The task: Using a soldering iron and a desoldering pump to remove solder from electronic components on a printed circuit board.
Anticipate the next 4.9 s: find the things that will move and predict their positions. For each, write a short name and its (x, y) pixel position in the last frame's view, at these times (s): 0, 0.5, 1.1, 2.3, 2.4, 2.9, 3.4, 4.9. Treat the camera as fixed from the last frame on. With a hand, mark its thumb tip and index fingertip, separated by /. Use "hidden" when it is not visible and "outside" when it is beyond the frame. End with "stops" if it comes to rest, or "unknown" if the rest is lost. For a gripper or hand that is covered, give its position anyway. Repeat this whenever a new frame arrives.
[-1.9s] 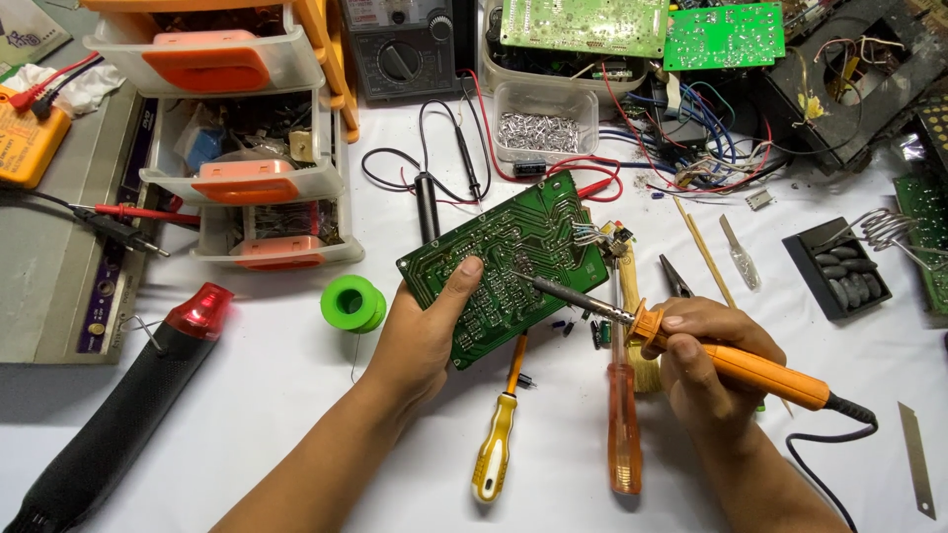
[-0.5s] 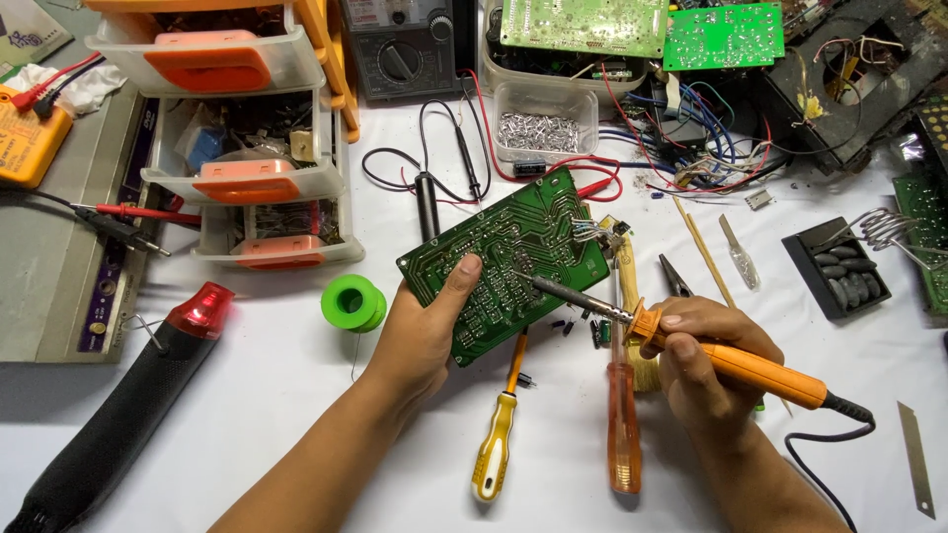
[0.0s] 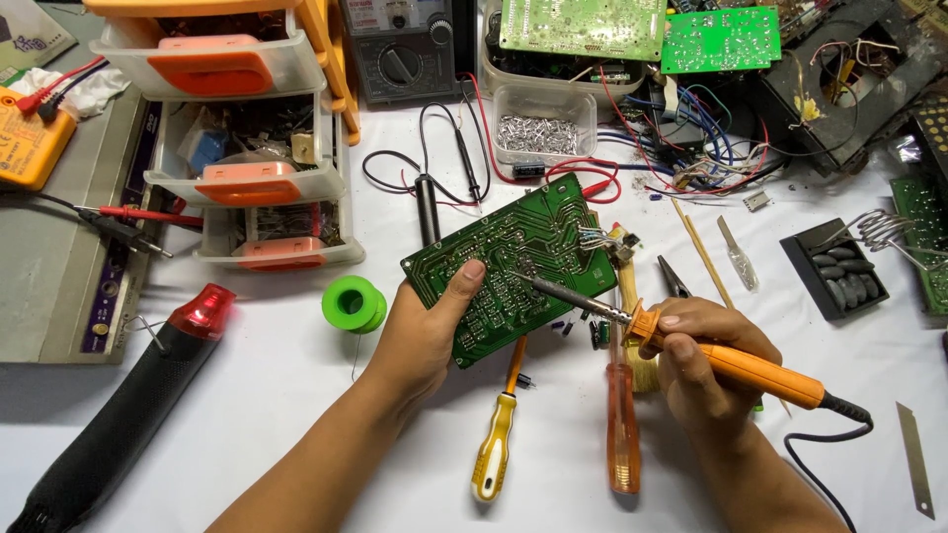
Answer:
green printed circuit board with attached wires: (510, 269) (511, 272) (511, 271) (511, 279) (511, 278) (500, 278) (504, 290) (576, 198)
orange-handled soldering iron: (681, 343) (680, 345) (678, 345) (766, 318) (781, 315) (783, 306) (678, 306) (731, 203)
left hand: (478, 263)/(492, 258) (478, 266)/(493, 265) (479, 265)/(494, 265) (477, 263)/(489, 250) (469, 267)/(472, 268) (447, 262)/(457, 237) (487, 291)/(490, 254) (536, 235)/(544, 209)
right hand: (682, 339)/(674, 329) (681, 342)/(675, 332) (678, 341)/(673, 332) (773, 346)/(777, 315) (794, 341)/(793, 311) (788, 330)/(793, 294) (571, 380)/(632, 314) (640, 230)/(695, 213)

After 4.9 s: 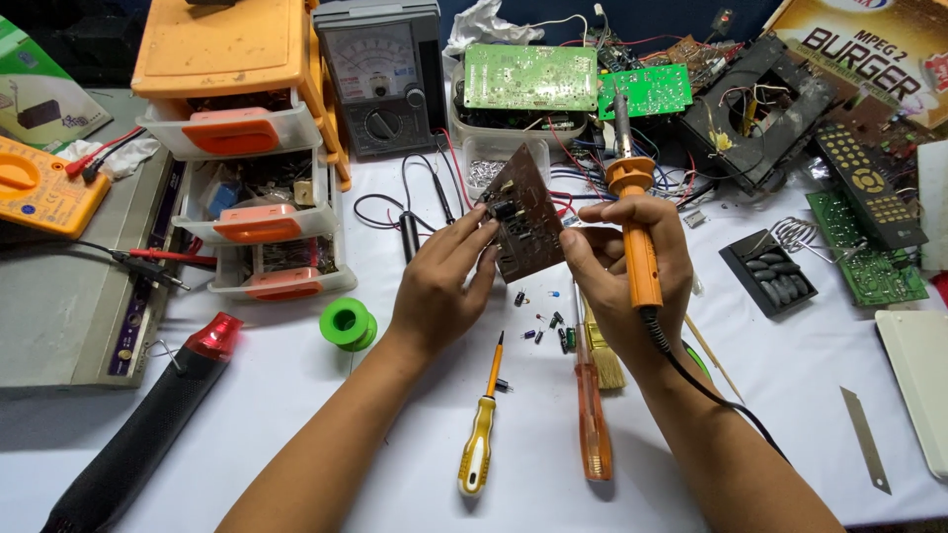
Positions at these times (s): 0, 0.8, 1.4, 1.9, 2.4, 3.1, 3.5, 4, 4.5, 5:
green printed circuit board with attached wires: (523, 215) (529, 212) (516, 224) (495, 239) (446, 255) (500, 284) (517, 271) (514, 277) (509, 283) (482, 263)
orange-handled soldering iron: (634, 207) (622, 215) (603, 245) (556, 300) (640, 322) (642, 233) (655, 229) (640, 233) (638, 238) (664, 292)
left hand: (497, 249)/(500, 226) (498, 236)/(507, 212) (494, 236)/(494, 227) (483, 249)/(484, 236) (452, 248)/(459, 244) (445, 243)/(471, 248) (448, 247)/(486, 258) (466, 257)/(487, 267) (477, 254)/(483, 262) (445, 252)/(450, 237)
right hand: (572, 235)/(609, 217) (575, 231)/(606, 226) (551, 259)/(582, 260) (500, 313)/(524, 330) (614, 358)/(622, 329) (591, 257)/(633, 229) (601, 247)/(643, 222) (591, 251)/(629, 225) (612, 244)/(629, 230) (648, 296)/(663, 275)

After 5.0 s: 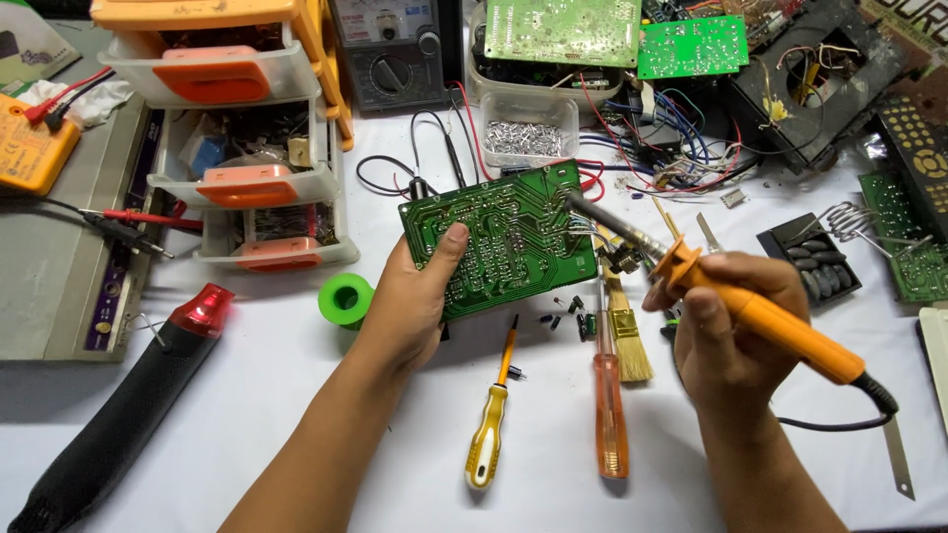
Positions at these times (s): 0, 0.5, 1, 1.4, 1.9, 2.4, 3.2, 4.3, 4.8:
orange-handled soldering iron: (715, 289) (664, 318) (654, 315) (653, 317) (652, 316) (652, 315) (659, 316) (672, 324) (658, 325)
right hand: (697, 293)/(715, 268) (661, 315)/(653, 301) (649, 316)/(648, 299) (647, 316)/(647, 302) (647, 314)/(648, 300) (649, 315)/(649, 301) (656, 315)/(654, 301) (667, 321)/(668, 309) (650, 322)/(651, 310)

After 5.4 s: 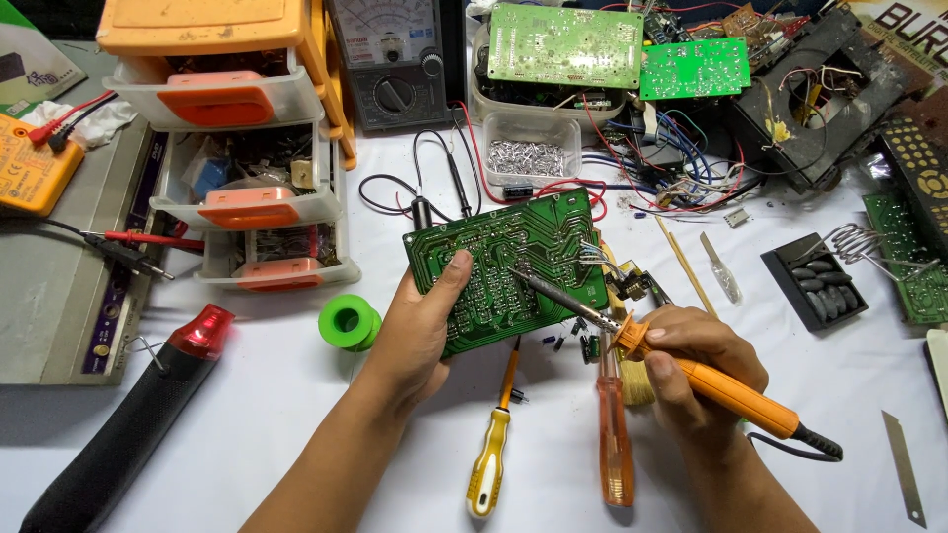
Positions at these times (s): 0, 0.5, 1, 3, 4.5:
green printed circuit board with attached wires: (507, 272) (506, 273) (506, 274) (402, 213) (441, 234)
orange-handled soldering iron: (667, 355) (667, 355) (666, 356) outside outside
left hand: (462, 255)/(473, 237) (465, 255)/(471, 233) (466, 255)/(479, 238) (354, 220)/(360, 194) (391, 229)/(393, 211)
right hand: (658, 353)/(658, 339) (657, 352)/(659, 338) (659, 352)/(661, 340) outside outside

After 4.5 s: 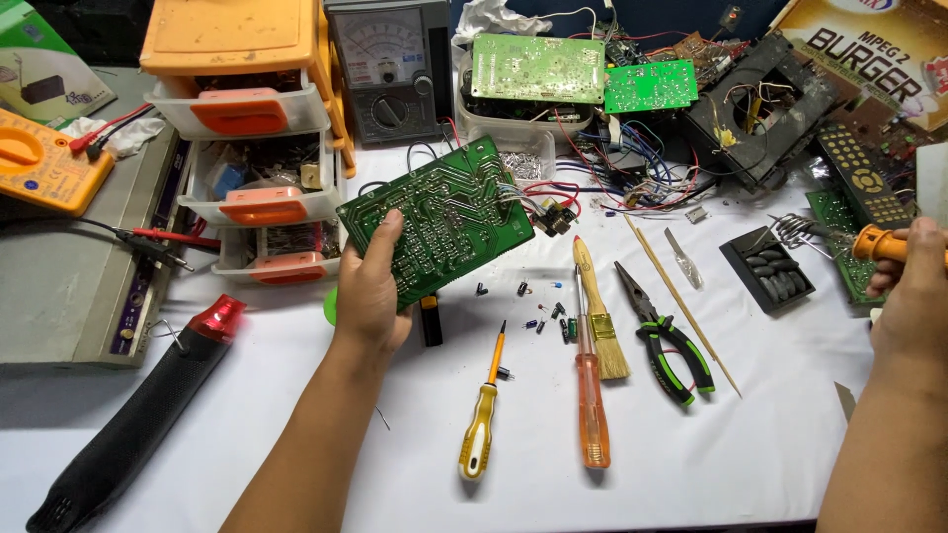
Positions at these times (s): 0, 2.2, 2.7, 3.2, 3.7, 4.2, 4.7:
green printed circuit board with attached wires: (437, 222) (524, 258) stops
orange-handled soldering iron: (904, 249) hidden (799, 233) (701, 258) (663, 260) (650, 280) (639, 285)
black desoldering pump with yellow plunger: (430, 308) (430, 308) (428, 262) (451, 107) (458, 87) (458, 124) (463, 136)
left hand: (395, 214)/(395, 201) (398, 269)/(437, 256) (388, 279)/(411, 286) (398, 127)/(408, 115) (409, 143)/(404, 130) (434, 184)/(425, 157) (447, 198)/(439, 166)

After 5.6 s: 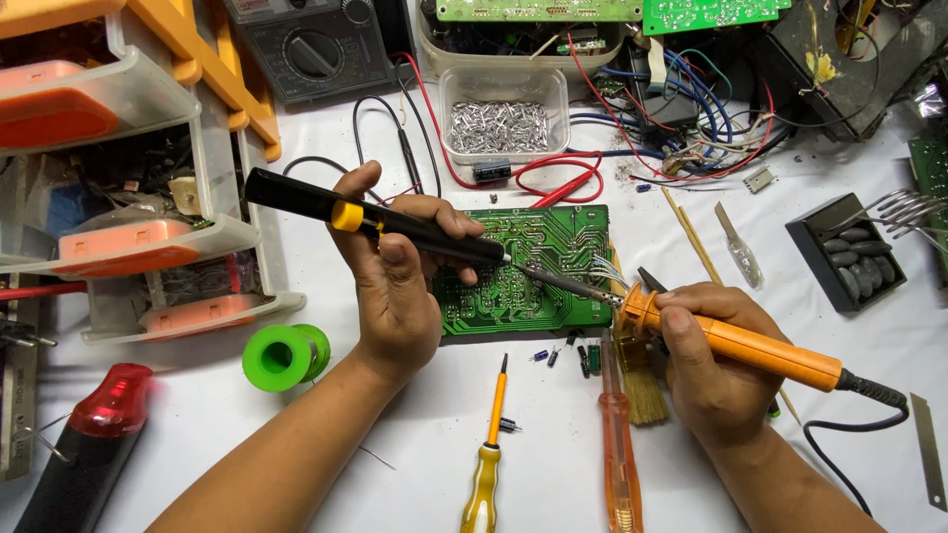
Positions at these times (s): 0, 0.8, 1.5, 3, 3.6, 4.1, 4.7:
orange-handled soldering iron: (684, 324) (685, 324) (707, 317) (719, 324) (696, 319) stops
black desoldering pump with yellow plunger: (379, 221) (397, 235) (332, 171) (399, 63) (408, 219) (409, 209) (406, 209)
left hand: (389, 244)/(377, 177) (418, 265)/(414, 217) (346, 183)/(303, 109) (419, 89)/(429, 36) (407, 256)/(422, 181) (405, 242)/(428, 182) (400, 239)/(424, 181)
right hand: (675, 309)/(670, 304) (676, 307)/(670, 302) (705, 301)/(695, 296) (712, 308)/(689, 305) (685, 301)/(673, 299) stops

